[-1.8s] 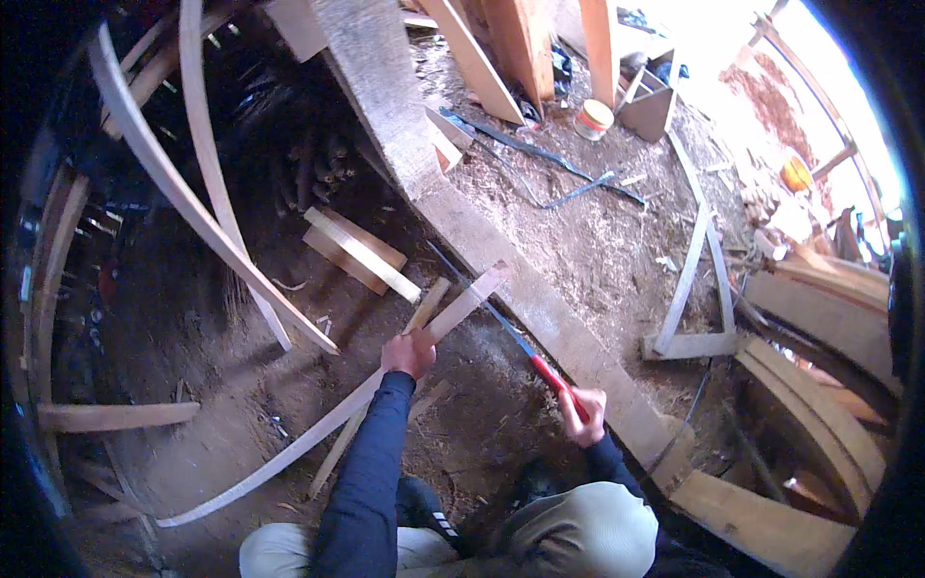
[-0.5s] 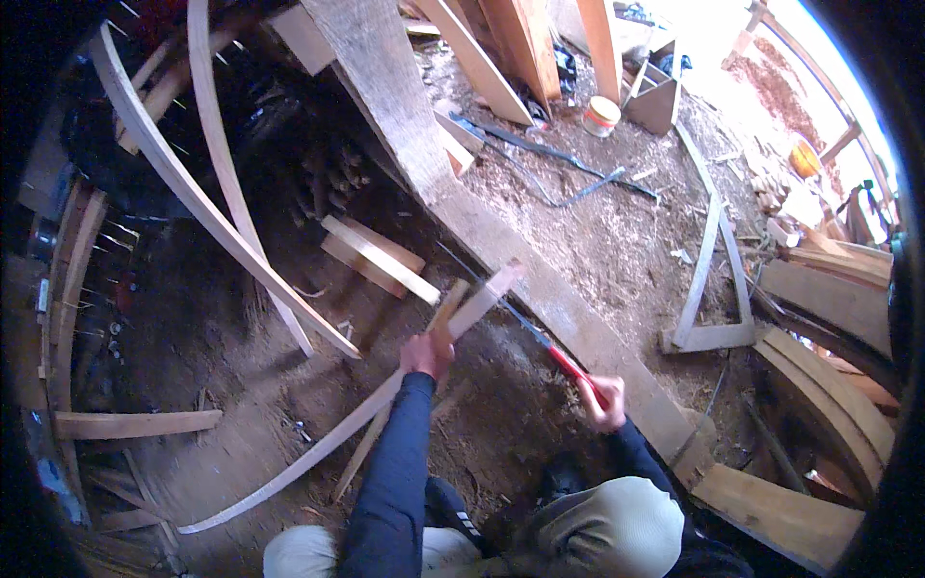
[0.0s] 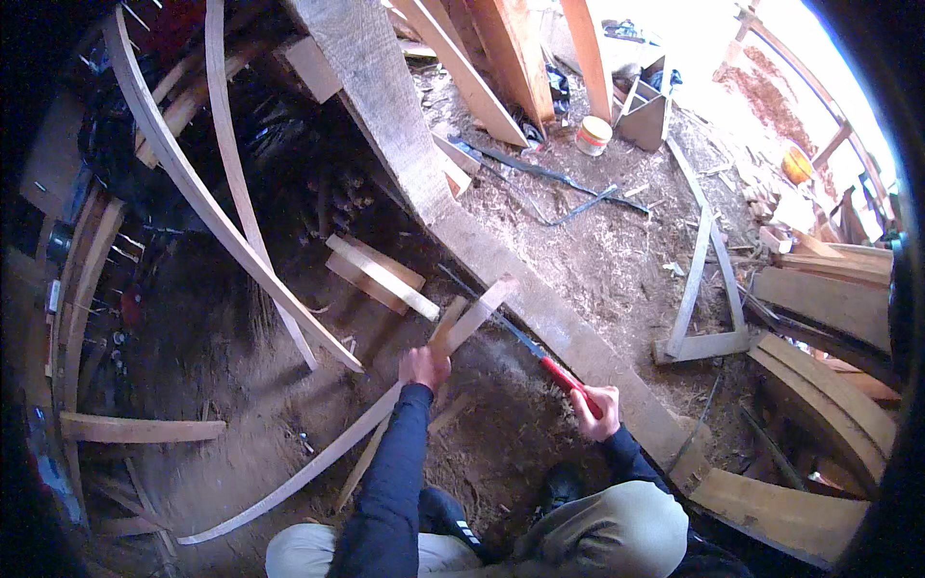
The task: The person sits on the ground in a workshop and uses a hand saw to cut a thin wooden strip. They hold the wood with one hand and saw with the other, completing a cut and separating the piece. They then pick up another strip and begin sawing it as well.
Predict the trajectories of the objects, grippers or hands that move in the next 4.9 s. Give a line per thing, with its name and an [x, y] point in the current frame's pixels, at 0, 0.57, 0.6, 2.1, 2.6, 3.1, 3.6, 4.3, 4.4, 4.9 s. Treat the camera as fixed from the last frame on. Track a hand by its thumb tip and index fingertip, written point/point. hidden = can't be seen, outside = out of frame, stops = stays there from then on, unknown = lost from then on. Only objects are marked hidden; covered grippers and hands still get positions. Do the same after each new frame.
hand saw with red handle: [529, 345] [522, 359] [527, 363] [562, 340] [560, 345] [560, 341] [555, 352] [543, 353] [537, 347] [558, 361]
thin curved wooden strip: [357, 429] [349, 429] [354, 430] [378, 426] [376, 423] [384, 408] [380, 417] stops
left hand: [438, 357]/[427, 357] [423, 354]/[410, 354] [427, 357]/[414, 356] [466, 352]/[461, 350] [465, 353]/[458, 350] [486, 303]/[477, 318] [483, 345]/[464, 331] [476, 340]/[467, 341] stops
right hand: [572, 391]/[576, 404] [564, 405]/[572, 418] [565, 406]/[573, 419] [604, 393]/[604, 412] [601, 400]/[601, 416] [607, 393]/[609, 409] [601, 400]/[610, 413] [584, 397]/[584, 400] [582, 394]/[581, 396] [593, 404]/[597, 413]

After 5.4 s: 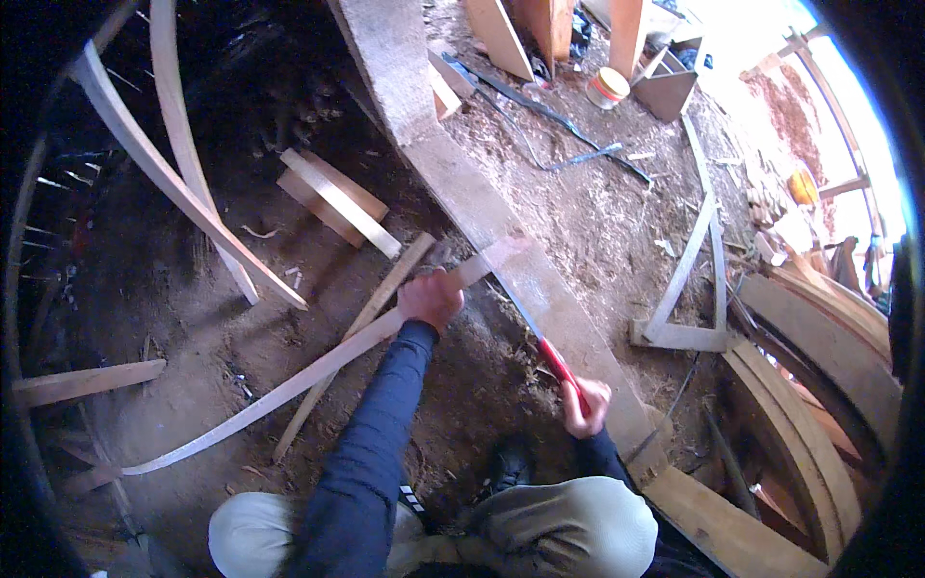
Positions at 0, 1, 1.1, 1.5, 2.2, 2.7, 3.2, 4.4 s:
hand saw with red handle: [528, 321] [533, 332] [544, 347] [540, 337] [520, 308] [521, 307] [503, 288] [526, 314]
right hand: [565, 383]/[566, 395] [566, 394]/[571, 409] [577, 410]/[578, 424] [565, 402]/[568, 414] [559, 366]/[555, 373] [567, 368]/[561, 372] [548, 353]/[543, 355] [558, 374]/[554, 385]

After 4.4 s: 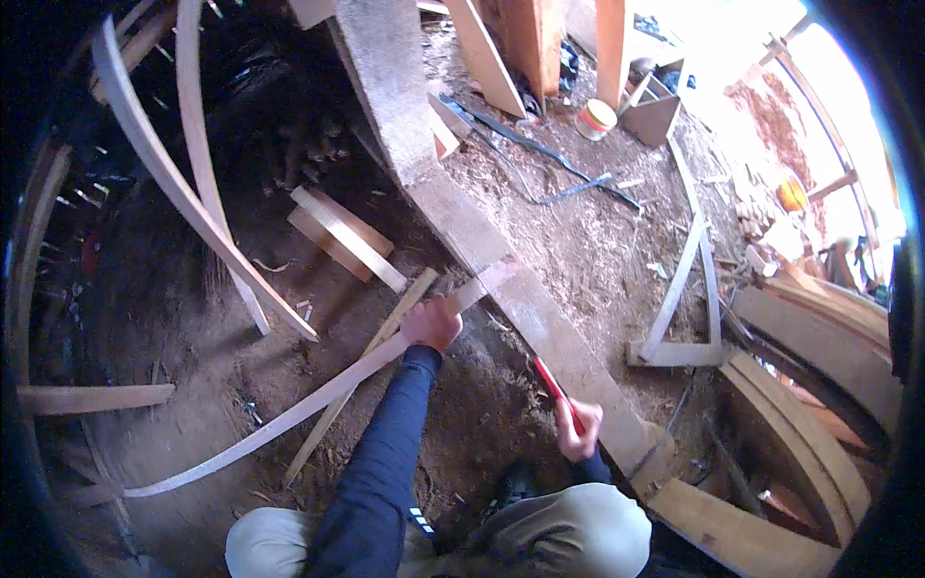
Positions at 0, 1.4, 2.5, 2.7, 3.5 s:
thin curved wooden strip: [328, 392] [326, 395] [342, 377] [341, 374] [346, 383]

